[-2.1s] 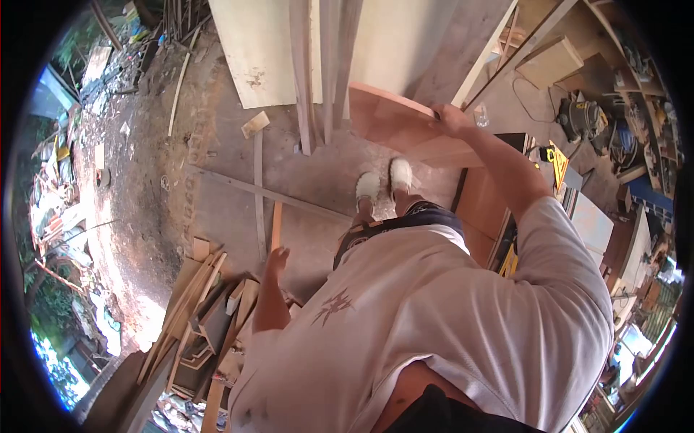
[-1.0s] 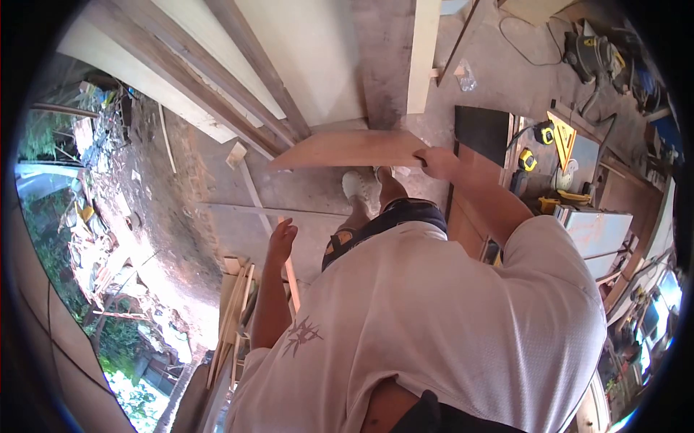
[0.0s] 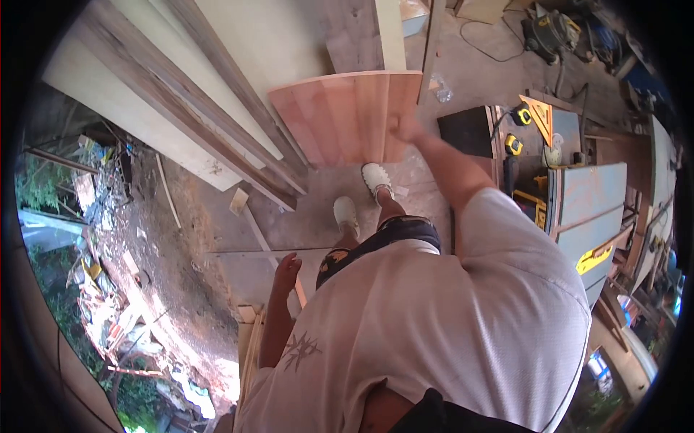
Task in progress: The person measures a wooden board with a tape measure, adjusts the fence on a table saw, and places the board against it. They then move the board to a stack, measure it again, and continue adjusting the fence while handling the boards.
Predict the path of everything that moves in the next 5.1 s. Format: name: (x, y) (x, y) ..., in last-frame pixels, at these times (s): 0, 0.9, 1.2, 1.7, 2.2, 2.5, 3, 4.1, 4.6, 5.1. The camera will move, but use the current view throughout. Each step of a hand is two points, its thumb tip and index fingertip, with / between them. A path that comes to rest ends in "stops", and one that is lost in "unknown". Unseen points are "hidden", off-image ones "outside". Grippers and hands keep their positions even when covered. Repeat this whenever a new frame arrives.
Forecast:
yellow and black tape measure: (522, 116) (522, 116) hidden hidden hidden hidden hidden (523, 118) (547, 120) (480, 208)
thin wooden strip: (613, 240) (613, 240) (613, 240) (613, 240) (609, 241) (616, 232) (637, 211) hidden hidden hidden
left hand: (299, 261)/(295, 254) (362, 199)/(358, 188) (441, 218)/(438, 207) (613, 178)/(616, 175) (623, 242)/(628, 231) (637, 209)/(640, 204) (626, 204)/(633, 206) (527, 131)/(529, 108) (562, 125)/(557, 117) (489, 210)/(488, 191)
right hand: (390, 129)/(391, 114) (449, 309)/(454, 304) (456, 323)/(458, 319) (546, 313)/(545, 312) (559, 304)/(563, 306) (558, 303)/(561, 304) (558, 301)/(561, 303) (556, 299)/(560, 303) (556, 300)/(560, 304) (515, 275)/(529, 262)

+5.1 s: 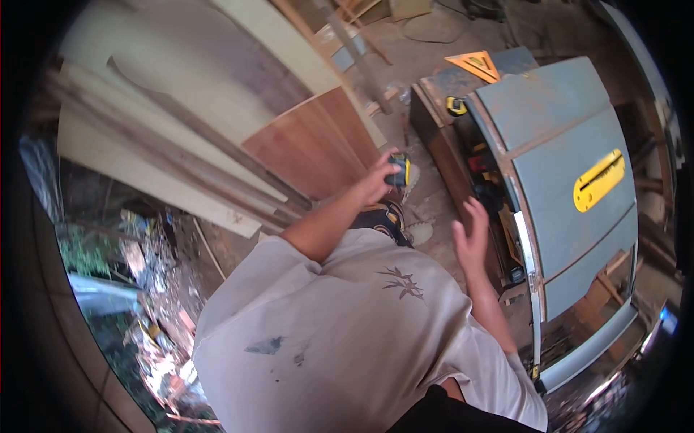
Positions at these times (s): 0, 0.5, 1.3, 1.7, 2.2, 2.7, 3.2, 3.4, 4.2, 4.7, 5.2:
reddish wooden board with a small knot: (312, 146) (312, 146) (331, 151) (340, 170) (303, 163) (370, 76) hidden (632, 176) (494, 209) (488, 191) (484, 196)
yellow and black tape measure: (398, 170) (354, 208) (387, 305) (382, 320) (409, 313) (417, 377) (520, 414) (536, 400) (376, 404) (399, 372) (408, 376)
left hand: (397, 165)/(399, 150) (354, 203)/(357, 197) (288, 123)/(281, 113) (293, 159)/(294, 154) (241, 215)/(242, 198) unknown
right hand: (457, 223)/(471, 203) (344, 221)/(359, 188) (376, 312)/(392, 295) (375, 318)/(387, 308) (397, 318)/(411, 299) (415, 392)/(439, 354) (514, 425)/(541, 417) (531, 412)/(554, 403) (381, 404)/(395, 400) (413, 372)/(411, 364) (418, 375)/(427, 369)

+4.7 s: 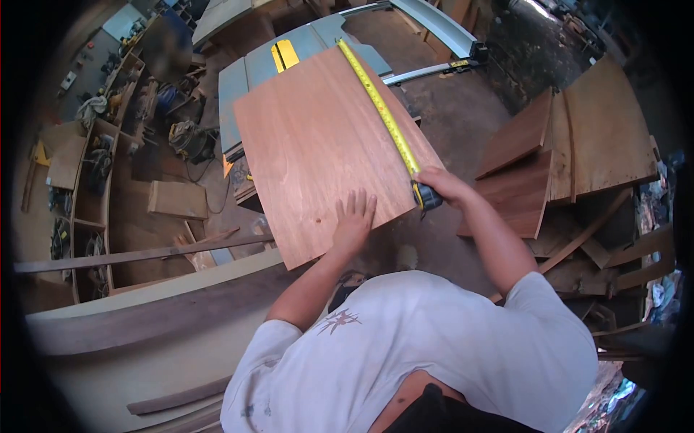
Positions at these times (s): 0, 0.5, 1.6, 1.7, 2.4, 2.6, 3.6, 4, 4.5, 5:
reddish wooden board with a small knot: (323, 152) (325, 148) (353, 155) (352, 155) (348, 151) (347, 151) (359, 126) (363, 128) (320, 172) (318, 174)
yellow and black tape measure: (426, 194) (444, 186) (463, 218) (463, 218) (462, 217) (463, 217) (455, 200) (481, 189) (402, 178) (403, 179)
left hand: (364, 220)/(372, 195) (367, 221)/(372, 196) (361, 222)/(375, 195) (363, 222)/(374, 195) (362, 222)/(373, 195) (363, 221)/(372, 196) (298, 205)/(311, 169) (307, 198)/(314, 179) (353, 253)/(364, 228) (359, 256)/(368, 231)
right hand: (416, 176)/(414, 182) (432, 174)/(435, 168) (456, 221)/(466, 208) (456, 221)/(466, 208) (456, 220)/(465, 206) (456, 220)/(466, 206) (457, 189)/(457, 154) (487, 175)/(482, 152) (390, 185)/(379, 172) (392, 185)/(384, 176)

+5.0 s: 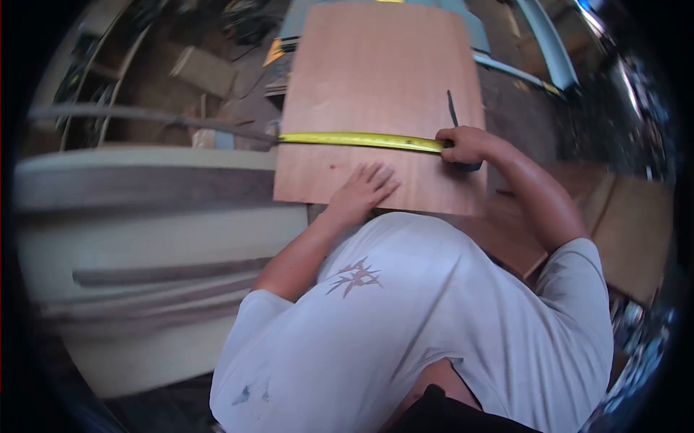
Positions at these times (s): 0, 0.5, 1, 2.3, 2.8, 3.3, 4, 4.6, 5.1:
reddish wooden board with a small knot: (380, 103) (368, 110) (372, 100) (261, 92) (252, 187) (279, 192) (283, 214) stops
yellow and black tape measure: (460, 155) (514, 175) (535, 174) hidden (453, 240) (426, 227) (392, 193) (337, 154) (266, 105)
left hand: (377, 204)/(401, 185) (375, 196)/(401, 179) (376, 191)/(409, 172) outside (228, 189)/(205, 192) (231, 191)/(222, 199) (229, 214)/(226, 219) (272, 156)/(279, 157) (273, 97)/(270, 101)
right hand: (448, 155)/(442, 142) (515, 183)/(510, 169) (539, 168)/(547, 139) (464, 252)/(468, 248) (450, 228)/(449, 220) (416, 214)/(421, 205) (378, 188)/(386, 178) (329, 138)/(339, 133) (438, 167)/(441, 160)

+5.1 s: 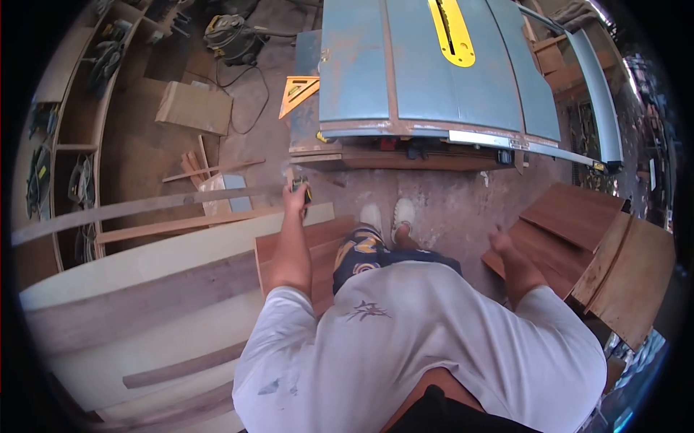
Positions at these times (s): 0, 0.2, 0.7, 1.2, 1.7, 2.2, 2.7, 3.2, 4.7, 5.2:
reddish wooden board with a dark crack: (548, 258) (548, 258) (548, 258) (546, 271) (535, 262) (527, 277) (517, 278) (480, 242) (506, 160) (511, 143)
yellow and black tape measure: (301, 192) (296, 135) (302, 130) (308, 125) (308, 125) (308, 125) (308, 125) (308, 125) hidden hidden
left hand: (310, 183)/(304, 182) (305, 140)/(287, 133) (321, 151)/(315, 143) (444, 196)/(442, 192) (463, 243)/(458, 238) (433, 278)/(427, 273) (399, 308)/(396, 302) (387, 295)/(388, 294) (483, 177)/(470, 150) (476, 154)/(456, 132)
right hand: (484, 236)/(486, 227) (510, 269)/(520, 263) (492, 293)/(500, 290) (552, 299)/(555, 302) (554, 293)/(552, 295) (554, 304)/(552, 307) (542, 315)/(547, 312) (520, 365)/(528, 351) (606, 199)/(599, 201) (586, 165)/(593, 150)

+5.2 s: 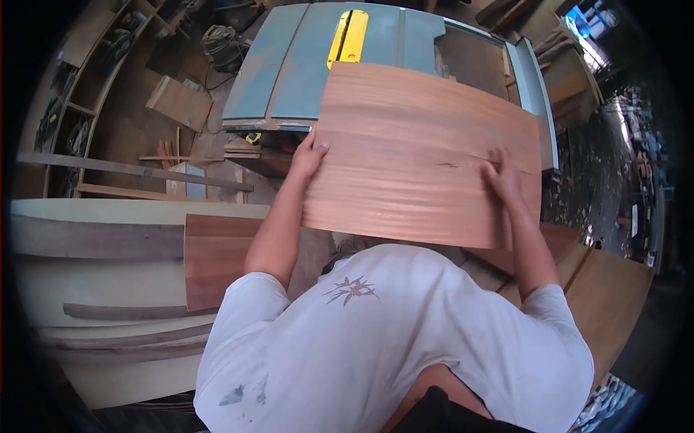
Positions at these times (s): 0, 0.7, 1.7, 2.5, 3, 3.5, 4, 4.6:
reddish wooden board with a dark crack: (425, 157) (407, 146) (393, 146) (457, 159) (466, 162) (464, 164) (427, 170) (373, 185)
left hand: (327, 145)/(316, 127) (321, 158)/(316, 139) (315, 170)/(314, 148) (327, 139)/(319, 130) (324, 143)/(312, 146) (318, 156)/(302, 163) (283, 197)/(277, 201) (239, 158)/(253, 166)
right hand: (488, 165)/(500, 149) (442, 125)/(459, 98) (449, 126)/(461, 99) (519, 179)/(531, 171) (529, 207)/(524, 210) (533, 213)/(528, 220) (516, 204)/(513, 208) (488, 225)/(478, 232)

